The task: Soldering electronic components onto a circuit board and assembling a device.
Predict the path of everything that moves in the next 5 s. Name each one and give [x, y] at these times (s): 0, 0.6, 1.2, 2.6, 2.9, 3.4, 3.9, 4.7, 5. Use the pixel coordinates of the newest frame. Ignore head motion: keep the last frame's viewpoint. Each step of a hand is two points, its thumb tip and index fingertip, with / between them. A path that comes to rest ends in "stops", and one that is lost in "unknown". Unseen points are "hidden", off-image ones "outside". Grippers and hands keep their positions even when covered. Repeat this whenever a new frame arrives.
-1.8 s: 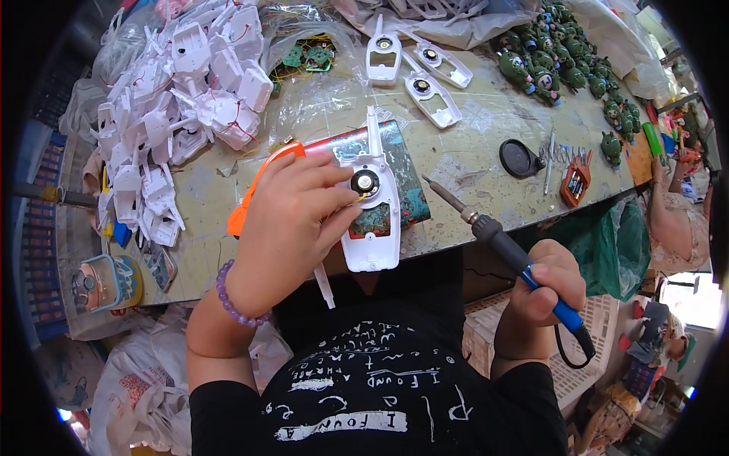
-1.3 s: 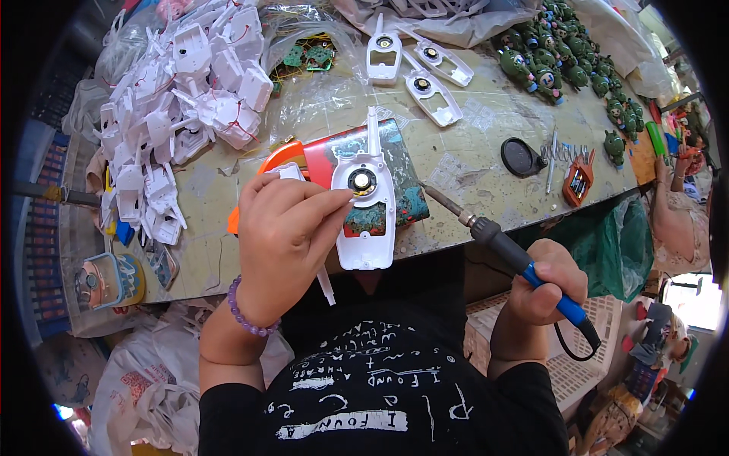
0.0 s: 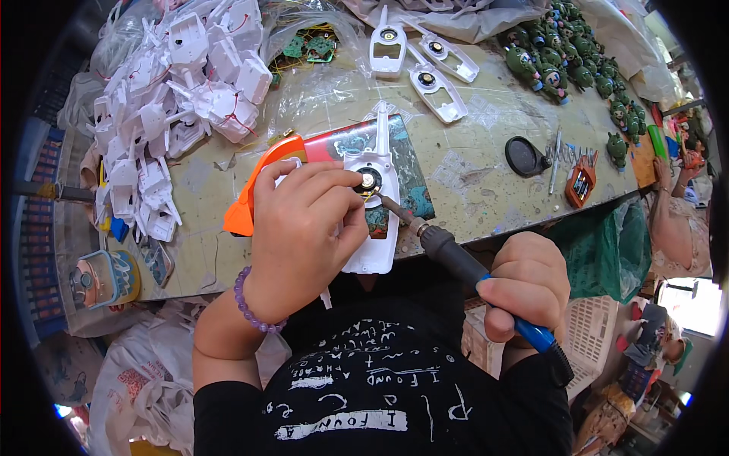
blue and black soldering iron: [468, 269] [542, 241] [623, 169] [587, 156] stops
white walkie-talkie front shell with speaker: [374, 205] [378, 204] [370, 202] [260, 206] [292, 223] [281, 224] [196, 330] hidden hidden
white walkie-talkie back shell with wires: [323, 290] [323, 290] [323, 290] [268, 234] [284, 205] [290, 206] [201, 329] hidden hidden
white walkie-talkie back shell with wires: hidden hidden hidden hidden hidden hidden hidden [214, 102] [210, 126]
left hand: [350, 208]/[350, 207] [354, 210]/[353, 207] [345, 210]/[346, 200] [296, 259]/[284, 246] [294, 286]/[284, 279] [317, 263]/[344, 287] [184, 333]/[192, 328] [186, 82]/[191, 89] [170, 119]/[172, 122]
right hand: [462, 320]/[481, 287] [578, 305]/[573, 260] [645, 160]/[631, 167] [278, 299]/[247, 288] [331, 302]/[319, 293] [359, 355]/[352, 306] [381, 326]/[368, 295] [382, 308]/[377, 294] [388, 296]/[384, 284]

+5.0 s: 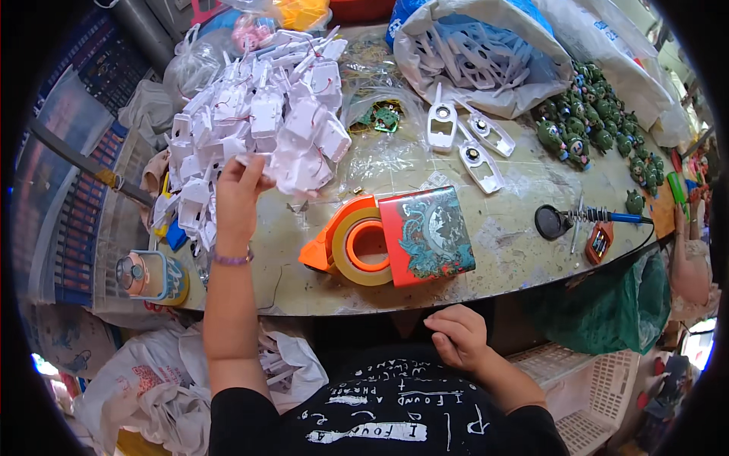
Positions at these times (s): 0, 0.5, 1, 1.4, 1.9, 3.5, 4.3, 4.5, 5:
white walkie-talkie back shell with wires: [292, 171] [353, 247] [373, 263] stops
small green circuit board with yellow wires: hidden hidden hidden hidden [386, 148] [431, 168] [416, 207] [415, 214] [418, 221]
left hand: [260, 156]/[259, 159] [368, 313]/[366, 305] [374, 184]/[373, 163] [393, 131]/[378, 120] [391, 165]/[386, 134] [381, 202]/[376, 178] [392, 227]/[397, 220] [390, 225]/[393, 221] [391, 235]/[394, 227]
right hand: [430, 334]/[428, 322] [428, 332]/[426, 322] [487, 282]/[486, 277] [476, 279]/[479, 273] [486, 265]/[489, 260] [445, 173]/[449, 156] [417, 228]/[411, 213] [414, 231]/[410, 221] [422, 234]/[422, 211]

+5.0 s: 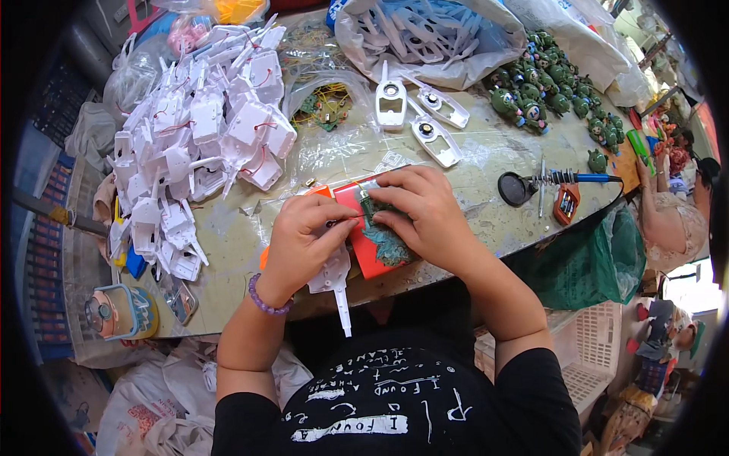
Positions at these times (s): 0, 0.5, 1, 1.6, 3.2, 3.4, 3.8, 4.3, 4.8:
blue and black soldering iron: [572, 177] [572, 177] [613, 198] [442, 308] [425, 296] stops
right hand: [381, 220]/[378, 195] [573, 185]/[573, 188] [626, 205]/[625, 199] [440, 353]/[457, 336] [419, 329]/[431, 317] stops

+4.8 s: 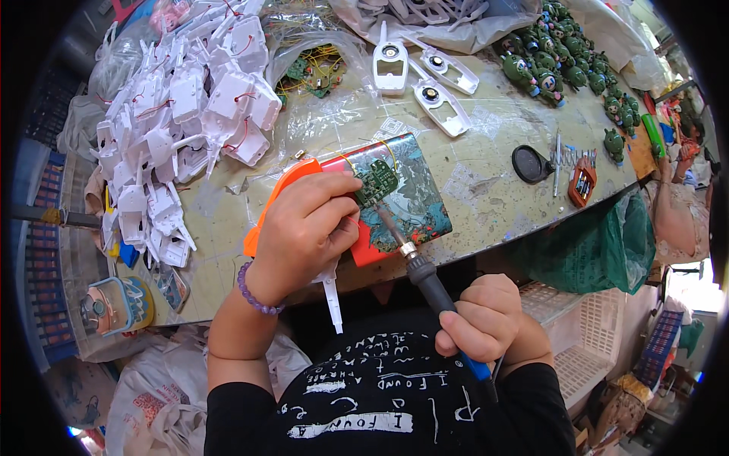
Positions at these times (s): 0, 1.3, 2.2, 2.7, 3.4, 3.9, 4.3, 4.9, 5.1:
blue and black soldering iron: [434, 292] [488, 281] [454, 293] [450, 291] [446, 304] [558, 249] [628, 175] [592, 159] [592, 159]
small green circuit board with yellow wires: hidden [375, 180] [370, 194] [372, 194] [371, 194] [371, 194] [367, 194] [374, 195] [367, 181]
right hand: [422, 333]/[441, 320] [483, 306]/[499, 297] [443, 328]/[462, 313] [441, 327]/[459, 312] [433, 344]/[451, 329] [553, 287]/[565, 277] [650, 170]/[642, 173] [586, 173]/[593, 169] [481, 154]/[481, 143]

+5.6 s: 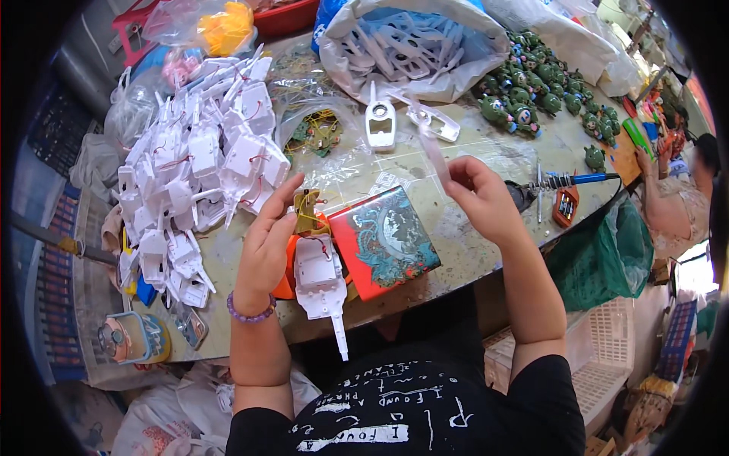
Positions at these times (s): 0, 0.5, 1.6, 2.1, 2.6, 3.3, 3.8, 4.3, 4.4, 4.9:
white walkie-talkie front shell with speaker: [433, 148] [383, 238] [380, 241] [380, 241] [380, 241] [376, 259] [383, 263] [376, 264] stops
left hand: [287, 214]/[295, 177] [294, 215]/[307, 185] [301, 219]/[308, 188] [296, 214]/[299, 180] [315, 221]/[316, 210] [325, 233]/[328, 221] [355, 255]/[359, 249] [352, 260]/[352, 253] stops
right hand: [444, 187]/[438, 178] [382, 221]/[377, 210] [337, 199]/[324, 183] [332, 207]/[317, 200] [334, 209]/[322, 196] [417, 269]/[397, 262] [411, 254]/[399, 250] [401, 267]/[388, 256] [400, 268]/[387, 257] [561, 209]/[572, 198]

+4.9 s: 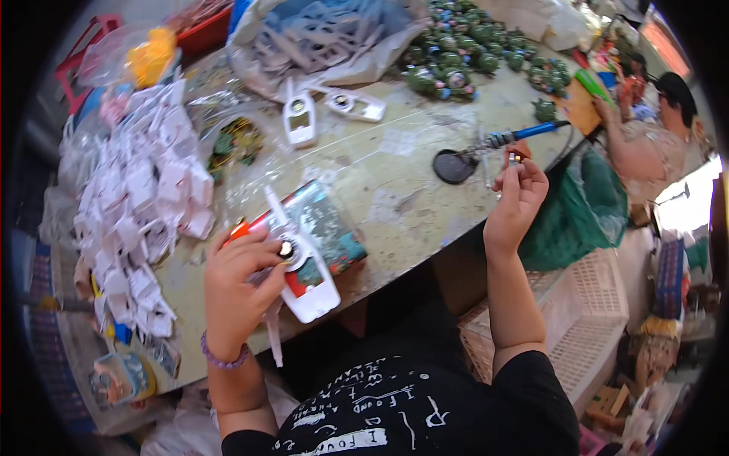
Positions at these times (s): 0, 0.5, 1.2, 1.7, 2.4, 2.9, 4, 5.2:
blue and black soldering iron: [511, 137] [522, 137] [392, 288] [360, 287] [346, 289] [346, 296] [359, 286] [413, 259]
right hand: [506, 170]/[517, 156] [538, 123]/[531, 127] [422, 322]/[428, 300] [387, 308]/[381, 294] [375, 313]/[365, 298] [368, 319]/[355, 311] [384, 305]/[377, 295] [448, 273]/[442, 257]

